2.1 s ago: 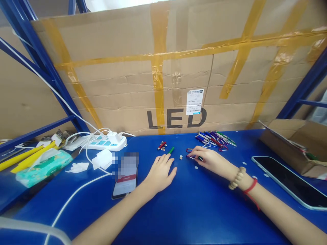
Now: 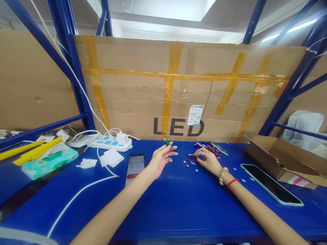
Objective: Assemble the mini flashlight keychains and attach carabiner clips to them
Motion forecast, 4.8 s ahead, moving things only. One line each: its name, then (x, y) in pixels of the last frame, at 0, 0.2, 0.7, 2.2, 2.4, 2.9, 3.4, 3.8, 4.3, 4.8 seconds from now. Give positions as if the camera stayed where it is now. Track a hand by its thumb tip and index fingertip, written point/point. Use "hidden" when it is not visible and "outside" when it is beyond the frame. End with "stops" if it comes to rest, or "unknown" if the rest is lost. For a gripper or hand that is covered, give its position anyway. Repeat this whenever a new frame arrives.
green mini flashlight: (167, 142) (170, 147) (172, 156) (183, 170) (179, 167) (183, 167) (182, 167) (181, 170) stops
left hand: (171, 145)/(174, 142) (177, 150)/(178, 148) (176, 150)/(178, 153) (187, 165)/(182, 162) (186, 166)/(183, 162) (187, 168)/(186, 163) (186, 168)/(186, 164) (187, 171)/(188, 167) stops
right hand: (197, 156)/(193, 157) (194, 158)/(189, 159) (190, 161)/(187, 161) (188, 167)/(187, 168) (190, 164)/(187, 163) (191, 165)/(187, 162) (190, 168)/(185, 164) (188, 171)/(185, 169) stops

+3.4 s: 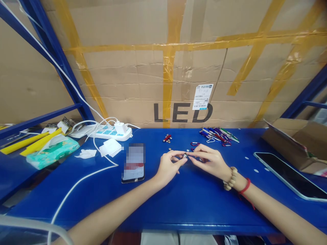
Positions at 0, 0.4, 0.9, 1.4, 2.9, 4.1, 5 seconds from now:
green mini flashlight: (182, 157) (182, 160) (182, 160) (181, 161) (171, 151) (178, 154) (182, 159)
left hand: (188, 159)/(188, 154) (189, 162)/(190, 158) (190, 162)/(191, 158) (188, 162)/(190, 160) (174, 149)/(176, 156) (185, 152)/(186, 157) (188, 157)/(190, 162)
right hand: (192, 158)/(186, 154) (190, 162)/(186, 160) (190, 160)/(188, 161) (191, 160)/(187, 159) (194, 156)/(189, 154) (188, 161)/(187, 161) (193, 158)/(188, 155)

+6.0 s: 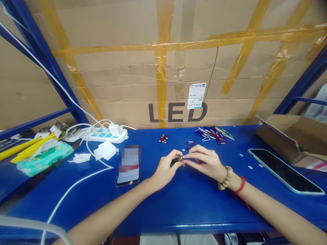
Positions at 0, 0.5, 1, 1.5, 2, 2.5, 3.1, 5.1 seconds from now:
green mini flashlight: (176, 160) (176, 161) (174, 160) (177, 164) (181, 169) (182, 165) (176, 165) (179, 159)
left hand: (184, 160)/(184, 160) (183, 162)/(184, 162) (181, 158)/(181, 160) (184, 162)/(185, 163) (188, 169)/(188, 170) (187, 165)/(184, 169) (183, 161)/(180, 170) (187, 159)/(182, 168)
right hand: (186, 160)/(184, 158) (184, 164)/(183, 161) (186, 153)/(182, 151) (169, 146)/(164, 143) (170, 151)/(168, 149) (176, 150)/(174, 150) (198, 140)/(206, 128) (219, 134)/(220, 125)

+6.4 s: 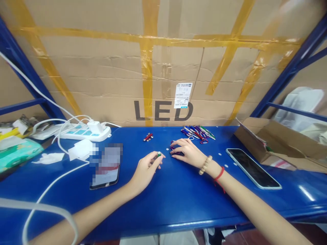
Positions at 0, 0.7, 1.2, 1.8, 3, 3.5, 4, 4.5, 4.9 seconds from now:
green mini flashlight: (156, 157) (156, 160) (155, 157) (155, 157) (143, 155) (146, 161) (147, 161) (150, 159) (154, 159)
small silver flashlight end cap: (167, 149) (167, 149) (167, 149) (167, 149) (158, 143) (160, 150) (159, 154) (161, 148) (159, 153)
left hand: (162, 156)/(165, 158) (163, 159)/(167, 159) (161, 156)/(165, 156) (161, 156)/(163, 159) (150, 154)/(146, 158) (156, 154)/(146, 165) (157, 155)/(153, 171) (159, 154)/(151, 166) (161, 156)/(157, 163)
right hand: (172, 156)/(170, 155) (166, 160)/(161, 158) (175, 147)/(173, 144) (178, 145)/(176, 144) (158, 145)/(156, 142) (158, 153)/(157, 144) (157, 158)/(158, 154) (162, 147)/(160, 146) (160, 152)/(159, 153)

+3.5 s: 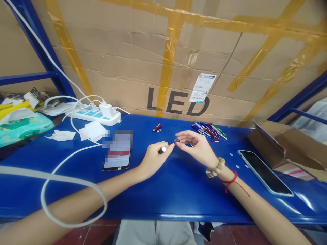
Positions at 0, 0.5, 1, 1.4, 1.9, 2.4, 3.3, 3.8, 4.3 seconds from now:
green mini flashlight: (162, 150) (163, 150) (166, 149) (170, 150) (167, 159) (169, 162) (168, 155) (168, 148) (166, 147)
small silver flashlight end cap: (176, 141) (180, 145) (183, 139) (180, 145) (175, 157) (176, 160) (173, 152) (171, 143) (169, 142)
left hand: (173, 145)/(162, 155) (174, 146)/(168, 162) (176, 145)/(166, 156) (177, 148)/(172, 154) (172, 158)/(164, 168) (170, 159)/(168, 169) (174, 153)/(164, 162) (181, 149)/(166, 154) (179, 148)/(166, 153)
right hand: (176, 144)/(174, 135) (178, 149)/(177, 145) (183, 138)/(179, 137) (180, 144)/(178, 144) (174, 157)/(175, 157) (173, 160)/(176, 162) (174, 152)/(175, 153) (195, 147)/(194, 144) (193, 143)/(191, 143)

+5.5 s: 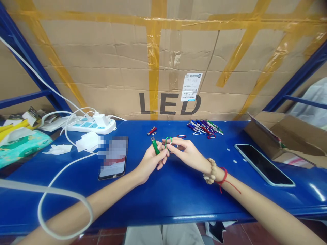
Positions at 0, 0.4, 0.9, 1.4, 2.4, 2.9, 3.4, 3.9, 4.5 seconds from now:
green mini flashlight: (155, 146) (151, 143) (153, 146) (155, 147) (163, 152) (163, 151) (160, 149) (159, 149) (176, 135)
green carabiner clip: (168, 142) (163, 146) (166, 151) (167, 153) (167, 145) (166, 145) (165, 144) (169, 145) (187, 129)
small silver flashlight end cap: (153, 140) (149, 137) (152, 139) (156, 142) (167, 150) hidden hidden hidden hidden
left hand: (171, 148)/(160, 150) (164, 143)/(157, 148) (162, 144)/(155, 149) (164, 146)/(157, 151) (168, 152)/(169, 155) (167, 150)/(169, 154) (164, 149)/(161, 155) (163, 149)/(161, 152) (163, 148)/(162, 144)
right hand: (167, 145)/(161, 145) (169, 150)/(161, 144) (167, 153)/(163, 145) (167, 156)/(167, 155) (172, 148)/(166, 143) (171, 149)/(166, 144) (171, 147)/(166, 143) (167, 150)/(163, 139) (184, 127)/(182, 127)

